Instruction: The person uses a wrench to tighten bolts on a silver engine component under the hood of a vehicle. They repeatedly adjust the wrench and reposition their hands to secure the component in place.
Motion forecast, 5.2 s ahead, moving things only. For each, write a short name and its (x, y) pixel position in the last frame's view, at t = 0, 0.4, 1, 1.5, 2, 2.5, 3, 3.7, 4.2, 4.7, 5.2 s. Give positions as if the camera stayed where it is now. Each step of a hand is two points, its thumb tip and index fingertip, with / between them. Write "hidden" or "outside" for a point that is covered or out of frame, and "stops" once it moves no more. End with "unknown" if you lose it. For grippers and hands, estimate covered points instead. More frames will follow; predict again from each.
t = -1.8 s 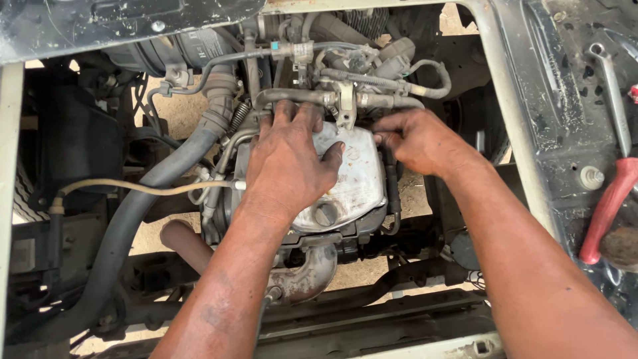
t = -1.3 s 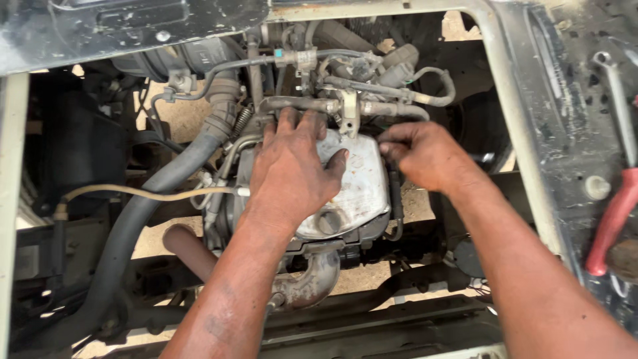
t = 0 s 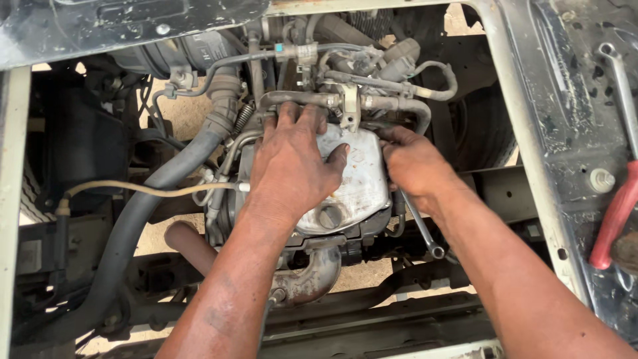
silver ring wrench: (416, 215) (461, 126) (394, 128) (477, 147) (487, 155) (478, 142) (469, 129) (464, 134) (405, 217) (462, 121) (446, 172)
right hand: (378, 145)/(371, 141) (386, 141)/(381, 134) (391, 135)/(386, 129) (384, 141)/(378, 135) (392, 137)/(391, 135) (381, 142)/(375, 138) (388, 138)/(383, 135) (389, 139)/(382, 133) (372, 139)/(366, 137) (388, 141)/(379, 135) (389, 137)/(384, 135)

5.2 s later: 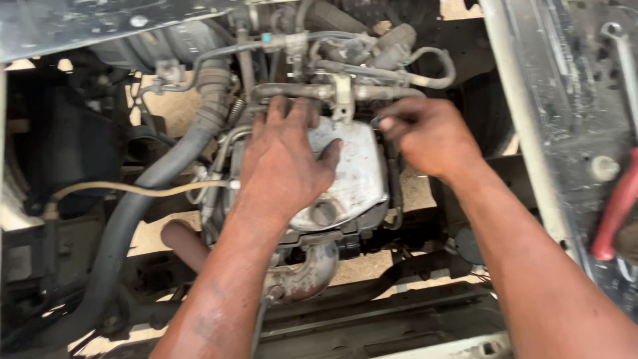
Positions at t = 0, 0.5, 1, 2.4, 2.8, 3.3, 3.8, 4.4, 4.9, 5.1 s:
silver ring wrench: (444, 165) (429, 216) (462, 115) (480, 155) (477, 145) (473, 133) (445, 210) (411, 211) (467, 106) (473, 113)
right hand: (384, 130)/(379, 128) (371, 131)/(368, 129) (384, 133)/(376, 129) (386, 127)/(383, 123) (381, 138)/(375, 134) (389, 132)/(382, 127) (382, 130)/(376, 127) (377, 137)/(370, 130) (384, 130)/(377, 125) (381, 131)/(377, 127)

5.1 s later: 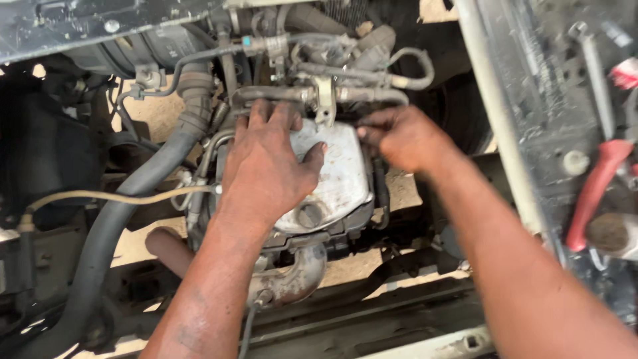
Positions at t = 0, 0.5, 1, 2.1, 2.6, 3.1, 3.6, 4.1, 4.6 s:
silver ring wrench: (447, 116) (462, 133) (418, 217) (392, 214) (447, 124) (449, 127) (425, 215) (417, 217) (450, 125)

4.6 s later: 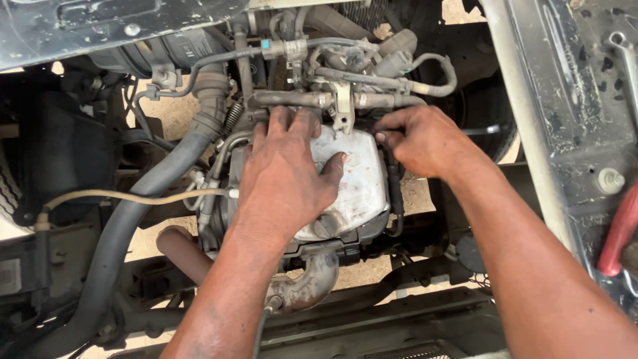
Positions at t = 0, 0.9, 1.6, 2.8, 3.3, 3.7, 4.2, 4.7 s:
silver ring wrench: (472, 132) hidden hidden (412, 219) (470, 152) (434, 233) (467, 134) (453, 217)
right hand: (385, 139)/(379, 134) (373, 137)/(368, 134) (375, 138)/(369, 134) (376, 143)/(369, 139) (384, 142)/(377, 137) (373, 145)/(369, 141) (380, 136)/(374, 131) (378, 140)/(369, 141)

